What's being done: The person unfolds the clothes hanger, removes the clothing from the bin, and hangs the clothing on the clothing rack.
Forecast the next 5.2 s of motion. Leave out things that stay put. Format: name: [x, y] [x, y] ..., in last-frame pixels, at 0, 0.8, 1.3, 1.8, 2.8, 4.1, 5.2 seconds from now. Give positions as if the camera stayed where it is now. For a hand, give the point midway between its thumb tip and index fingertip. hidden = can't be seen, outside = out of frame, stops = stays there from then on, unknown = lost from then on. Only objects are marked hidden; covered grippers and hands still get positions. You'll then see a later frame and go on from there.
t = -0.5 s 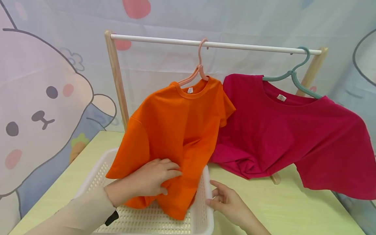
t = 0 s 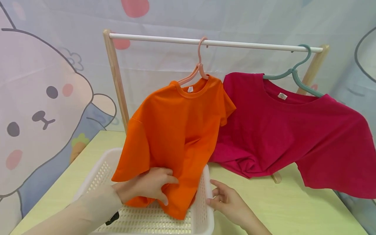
orange T-shirt: [178, 136] [178, 135] [172, 123] [174, 117] [171, 122] [171, 119] [165, 115]
left hand: [173, 189] [173, 168] [171, 119] [175, 104] [178, 142] [178, 132] [164, 140]

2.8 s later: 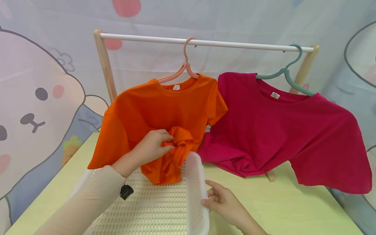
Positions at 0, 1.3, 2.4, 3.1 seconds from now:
orange T-shirt: [166, 123] [165, 120] [160, 116] hidden
left hand: [173, 143] [173, 133] [159, 141] unknown

